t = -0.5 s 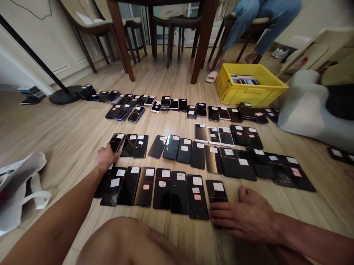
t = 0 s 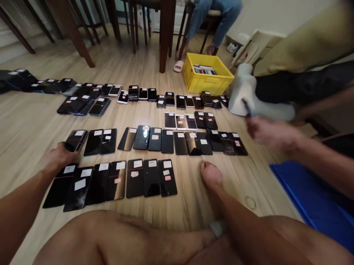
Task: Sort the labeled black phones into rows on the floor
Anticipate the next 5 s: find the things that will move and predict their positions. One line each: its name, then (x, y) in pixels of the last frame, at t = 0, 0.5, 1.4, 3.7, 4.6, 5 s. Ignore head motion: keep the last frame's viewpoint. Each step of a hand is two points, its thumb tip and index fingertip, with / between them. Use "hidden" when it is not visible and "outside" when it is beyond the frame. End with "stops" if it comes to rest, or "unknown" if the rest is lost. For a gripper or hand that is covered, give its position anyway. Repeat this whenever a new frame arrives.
rubber-banded stack of labeled phones: (75, 141) (94, 136) (182, 178) (189, 189) stops
left hand: (78, 150)/(64, 145) (98, 145)/(91, 140) (168, 171)/(183, 175) (201, 203)/(191, 174) (199, 202)/(192, 178) (200, 202)/(191, 180)
right hand: (203, 162)/(202, 168) (191, 163)/(189, 167) (193, 186)/(181, 170) (186, 182)/(188, 162) (187, 180)/(187, 162) (185, 188)/(183, 169)

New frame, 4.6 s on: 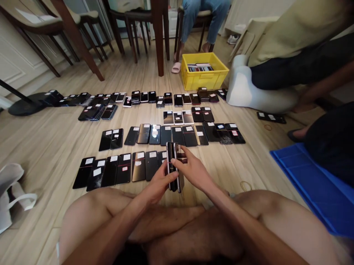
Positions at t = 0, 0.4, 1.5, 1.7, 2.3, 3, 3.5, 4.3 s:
rubber-banded stack of labeled phones: (174, 166) (174, 167) (167, 160) (165, 161) (165, 162) (157, 169) (155, 172) (154, 172)
left hand: (178, 171)/(179, 158) (180, 173)/(179, 161) (166, 162)/(167, 155) (162, 160)/(164, 154) (159, 161)/(163, 152) (134, 141)/(159, 148) (142, 144)/(154, 150) (141, 145)/(152, 149)
right hand: (173, 159)/(176, 147) (173, 166)/(173, 153) (177, 155)/(181, 164) (176, 157)/(181, 168) (175, 160)/(183, 174) (169, 172)/(176, 181) (165, 176)/(171, 183) (164, 176)/(172, 182)

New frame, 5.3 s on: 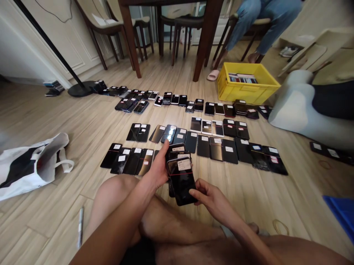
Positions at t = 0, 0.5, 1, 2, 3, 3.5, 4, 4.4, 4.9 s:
rubber-banded stack of labeled phones: (181, 176) (181, 176) (183, 176) (180, 177) (190, 191) (199, 184) (205, 179) stops
left hand: (168, 139)/(185, 151) (177, 149)/(185, 155) (178, 150)/(187, 153) (171, 144)/(182, 148) (186, 160)/(193, 164) (197, 202)/(197, 194) (200, 211)/(196, 204) (209, 215)/(197, 210) (216, 212)/(203, 207)
right hand: (189, 189)/(196, 195) (189, 188)/(196, 194) (192, 183)/(196, 187) (190, 186)/(196, 194) (188, 182)/(185, 180) unknown

